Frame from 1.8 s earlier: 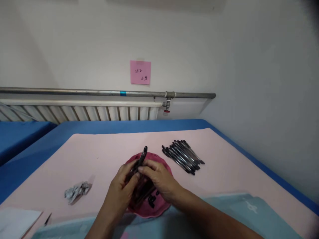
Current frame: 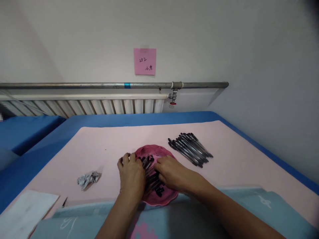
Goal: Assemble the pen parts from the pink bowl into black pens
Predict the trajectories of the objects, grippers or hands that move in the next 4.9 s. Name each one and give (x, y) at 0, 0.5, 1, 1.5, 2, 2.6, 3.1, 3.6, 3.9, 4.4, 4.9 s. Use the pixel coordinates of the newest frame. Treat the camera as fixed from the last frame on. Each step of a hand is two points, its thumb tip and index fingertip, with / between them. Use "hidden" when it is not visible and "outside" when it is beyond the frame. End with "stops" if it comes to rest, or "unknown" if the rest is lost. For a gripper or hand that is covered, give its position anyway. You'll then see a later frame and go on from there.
clear pen barrel: hidden (132, 151) (132, 151) (144, 157) (145, 161) (128, 156) (123, 153) (122, 155) (121, 153) (122, 153) (126, 155)
pen ink refill: hidden hidden (157, 153) (171, 137) (170, 141) (126, 140) (122, 139) (120, 140) (119, 139) (121, 140) (127, 141)
left hand: (140, 164)/(141, 163) (133, 158)/(133, 157) (133, 156)/(137, 157) (142, 160)/(146, 157) (144, 163)/(148, 161) (129, 152)/(131, 149) (126, 151)/(127, 150) (123, 151)/(125, 151) (123, 151)/(125, 150) (124, 151)/(126, 151) (129, 152)/(130, 153)
right hand: (162, 171)/(158, 173) (163, 168)/(158, 174) (160, 155)/(154, 153) (178, 133)/(174, 134) (172, 137)/(169, 141) (163, 147)/(160, 150) (159, 156)/(157, 159) (159, 164)/(155, 167) (152, 159)/(149, 162) (146, 162)/(144, 164) (148, 161)/(144, 162)

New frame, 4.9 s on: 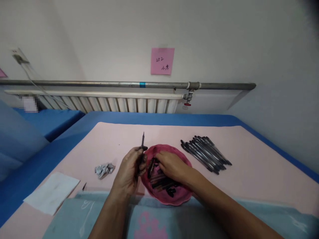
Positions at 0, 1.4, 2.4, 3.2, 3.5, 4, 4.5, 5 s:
clear pen barrel: (142, 151) (153, 161) (151, 162) (157, 163) (158, 164) stops
black pen grip sleeve: hidden (160, 153) (155, 150) (162, 157) (164, 160) (164, 162) stops
small pen tip cone: hidden hidden hidden (172, 147) (169, 154) (167, 158) stops
left hand: (145, 148)/(145, 149) (157, 158)/(157, 158) (154, 152)/(154, 159) (162, 159)/(162, 166) (163, 161)/(162, 169) (163, 163)/(163, 170) stops
right hand: (160, 160)/(156, 161) (159, 155)/(160, 145) (167, 156)/(166, 159) (174, 148)/(172, 146) (171, 154)/(169, 153) (170, 156)/(166, 156) (168, 156)/(167, 159) (168, 158)/(169, 163)

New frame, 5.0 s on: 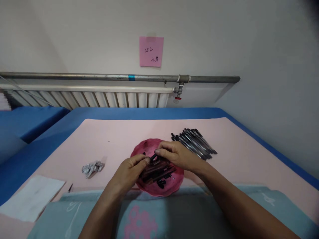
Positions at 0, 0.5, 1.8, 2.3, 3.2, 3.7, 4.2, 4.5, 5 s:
clear pen barrel: (148, 160) (148, 161) (135, 152) (124, 144) (131, 149) stops
black pen grip sleeve: (153, 157) (153, 159) (140, 146) (121, 134) (121, 145) (120, 147) (122, 147) (121, 147) (122, 144)
small pen tip cone: (156, 154) (157, 155) (144, 141) (118, 128) (114, 143) (112, 146) (114, 146) (114, 145) (116, 141)
left hand: (151, 158)/(153, 165) (151, 159)/(153, 167) (139, 152)/(142, 154) (129, 145)/(129, 145) (139, 148)/(134, 145) (140, 148)/(135, 146) stops
right hand: (157, 152)/(158, 156) (157, 154)/(158, 157) (161, 158)/(161, 161) (165, 182)/(160, 183) (155, 152)/(155, 149) (154, 153)/(153, 152) (154, 154)/(154, 158) (153, 156)/(153, 160) (152, 157)/(154, 162)

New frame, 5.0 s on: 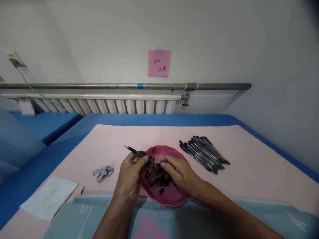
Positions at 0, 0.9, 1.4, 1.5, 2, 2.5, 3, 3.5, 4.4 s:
clear pen barrel: (141, 155) (138, 152) (148, 157) (152, 159) (155, 164) (161, 158) (166, 153) hidden hidden
black pen grip sleeve: (132, 150) (137, 143) (150, 149) (155, 154) (159, 160) hidden hidden hidden hidden
small pen tip cone: (127, 147) (136, 137) (152, 143) (157, 148) (165, 155) hidden hidden hidden hidden
black pen cap: hidden hidden (167, 152) (169, 149) (169, 150) (170, 146) (171, 141) hidden hidden
left hand: (150, 155)/(146, 154) (145, 152)/(145, 151) (150, 155)/(150, 167) (154, 158)/(152, 171) (158, 164)/(156, 176) unknown
right hand: (161, 165)/(163, 170) (168, 167)/(162, 167) (170, 153)/(166, 153) (171, 151)/(168, 150) (174, 154)/(165, 152) (169, 154)/(164, 150) (168, 153)/(165, 153) (193, 155)/(191, 158) (178, 170)/(174, 173)

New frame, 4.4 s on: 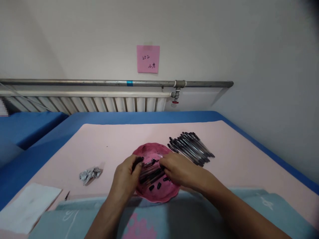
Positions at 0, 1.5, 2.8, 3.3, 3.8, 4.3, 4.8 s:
clear pen barrel: hidden (129, 151) (140, 154) (144, 157) (146, 158) (143, 159) (123, 151)
pen ink refill: hidden hidden (177, 134) (175, 135) (173, 137) (151, 147) (116, 138)
left hand: (141, 163)/(145, 162) (131, 152)/(131, 152) (141, 155)/(145, 152) (145, 160)/(149, 157) (146, 161)/(150, 158) (145, 160)/(147, 160) (122, 146)/(123, 143)
right hand: (167, 166)/(164, 169) (165, 157)/(164, 161) (177, 132)/(170, 134) (175, 133)/(169, 137) (172, 137)/(167, 140) (158, 148)/(154, 145) (160, 150)/(156, 151)

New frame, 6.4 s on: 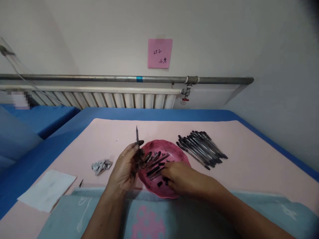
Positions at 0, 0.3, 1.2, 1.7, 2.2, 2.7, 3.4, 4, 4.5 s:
clear pen barrel: (139, 146) (139, 148) (142, 148) (141, 149) (143, 150) (142, 151) (141, 151) (140, 151) (142, 153)
pen ink refill: (137, 133) (132, 135) (127, 144) (127, 145) (128, 145) (129, 145) (128, 144) (129, 139) (140, 137)
left hand: (141, 145)/(143, 143) (141, 147)/(142, 145) (147, 148)/(144, 147) (147, 148)/(144, 147) (148, 149)/(146, 148) (149, 148)/(146, 148) (149, 149)/(145, 150) (145, 147)/(143, 145) (148, 148)/(146, 142)
right hand: (173, 178)/(168, 184) (171, 179)/(166, 184) (162, 155)/(163, 153) (163, 157)/(160, 155) (162, 155)/(161, 160) (161, 161)/(160, 162) (160, 162)/(158, 162) (169, 158)/(164, 159) (169, 164)/(165, 166)

